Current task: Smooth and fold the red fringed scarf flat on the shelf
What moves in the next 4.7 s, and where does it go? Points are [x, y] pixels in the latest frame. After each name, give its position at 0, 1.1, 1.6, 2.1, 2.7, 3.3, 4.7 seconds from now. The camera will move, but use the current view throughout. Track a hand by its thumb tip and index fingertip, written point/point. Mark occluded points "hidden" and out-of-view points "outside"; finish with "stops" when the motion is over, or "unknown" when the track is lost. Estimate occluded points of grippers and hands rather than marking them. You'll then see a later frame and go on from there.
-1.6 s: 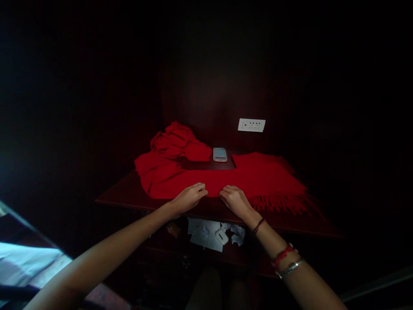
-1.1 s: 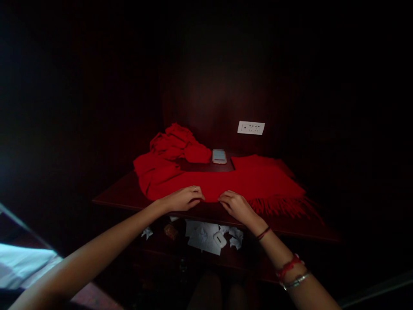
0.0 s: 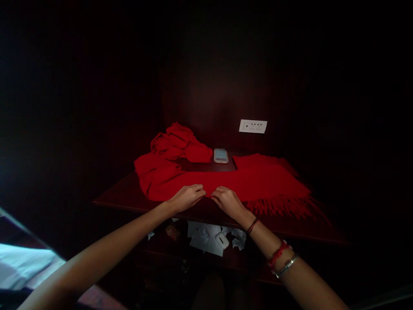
left hand: [202, 195]/[202, 197] [200, 197]/[210, 197] [208, 193]/[216, 188] [211, 189]/[218, 182] [199, 203]/[208, 191] [189, 199]/[193, 197] [199, 198]/[212, 194]
right hand: [212, 198]/[211, 199] [220, 204]/[218, 205] [220, 204]/[218, 205] [221, 203]/[218, 205] [220, 202]/[217, 204] [205, 200]/[205, 200] [214, 205]/[214, 207]

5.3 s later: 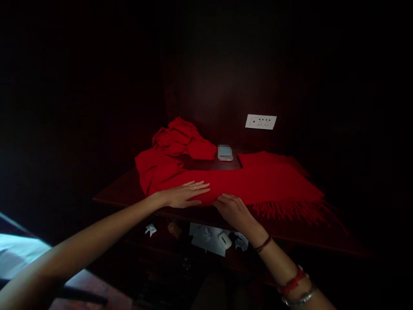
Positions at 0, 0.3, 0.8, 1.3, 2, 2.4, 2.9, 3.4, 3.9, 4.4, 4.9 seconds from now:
left hand: [200, 203]/[211, 190] [186, 200]/[194, 198] [185, 196]/[187, 199] [174, 203]/[177, 203] [199, 201]/[209, 193] [197, 203]/[210, 196] [202, 183]/[210, 178] [191, 202]/[196, 200] [191, 203]/[192, 203] [192, 201]/[198, 201] [208, 185]/[214, 179]
right hand: [216, 206]/[217, 209] [214, 204]/[213, 204] [203, 202]/[203, 203] [210, 205]/[208, 206] [210, 205]/[208, 206] [216, 208]/[212, 209] [217, 208]/[212, 209] [215, 203]/[213, 204] [217, 205]/[215, 206] [217, 208]/[215, 208] [217, 209]/[215, 209]

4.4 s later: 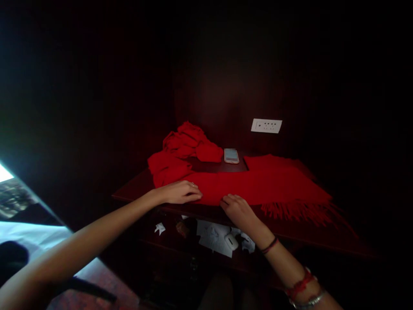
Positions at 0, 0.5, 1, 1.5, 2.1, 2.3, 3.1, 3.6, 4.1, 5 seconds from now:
left hand: [203, 199]/[207, 199] [216, 186]/[222, 180] [206, 191]/[211, 181] [197, 201]/[206, 190] [185, 197]/[187, 198] [184, 197]/[185, 199] [202, 194]/[201, 194] unknown
right hand: [225, 207]/[223, 207] [225, 208]/[223, 208] [225, 207]/[223, 208] [226, 207]/[223, 207] [206, 201]/[207, 203] [207, 202]/[207, 205] [221, 205]/[220, 206] [226, 206]/[225, 206] [219, 203]/[218, 204] [227, 202]/[225, 200]

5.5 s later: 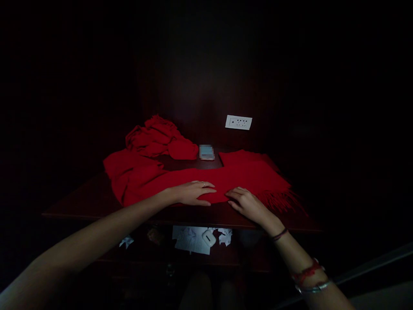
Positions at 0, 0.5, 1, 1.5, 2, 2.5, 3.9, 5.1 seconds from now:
left hand: [210, 204]/[217, 192] [208, 202]/[216, 192] [213, 196]/[216, 195] [213, 201]/[214, 199] stops
right hand: [229, 201]/[224, 196] [229, 198]/[224, 193] [229, 195]/[229, 197] [232, 197]/[230, 197] [226, 199]/[225, 199] [227, 198]/[227, 200] [258, 194]/[257, 193] [242, 195]/[241, 196]

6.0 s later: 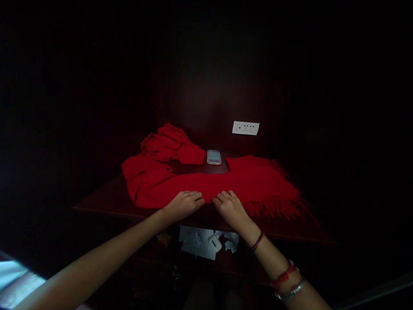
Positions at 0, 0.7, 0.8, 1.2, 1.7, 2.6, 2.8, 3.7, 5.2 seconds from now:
long red fringed scarf: [208, 186] [206, 187] [206, 188] [206, 187] [206, 187] [205, 186] [205, 185] [216, 176] [234, 177]
left hand: [201, 204]/[199, 205] [202, 189]/[210, 185] [199, 190]/[207, 185] [189, 181]/[194, 174] [196, 182]/[201, 175] [203, 176]/[202, 177] [201, 172]/[204, 172] [240, 145]/[244, 143] [271, 151]/[278, 144]
right hand: [218, 203]/[216, 203] [209, 203]/[209, 206] [209, 204]/[209, 206] [210, 204]/[209, 207] [210, 204]/[209, 206] [207, 203]/[205, 203] [208, 201]/[206, 202] [263, 172]/[251, 165] [308, 179]/[298, 175]

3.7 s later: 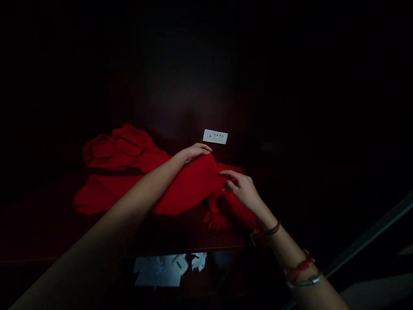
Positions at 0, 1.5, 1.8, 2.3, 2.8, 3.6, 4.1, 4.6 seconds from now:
long red fringed scarf: [183, 188] [203, 187] [203, 188] [200, 190] [200, 188] [198, 187] [194, 185] [193, 188]
left hand: [209, 154]/[213, 152] [238, 160]/[243, 154] [237, 161]/[243, 156] [236, 168]/[239, 167] [233, 169]/[235, 164] [212, 200]/[219, 189] [186, 180]/[191, 180] [176, 195]/[185, 190]
right hand: [230, 183]/[219, 175] [266, 187]/[258, 183] [265, 190]/[259, 188] [263, 195]/[256, 193] [261, 194]/[256, 191] [262, 196]/[256, 194] [261, 195]/[257, 195] [259, 200]/[255, 198]

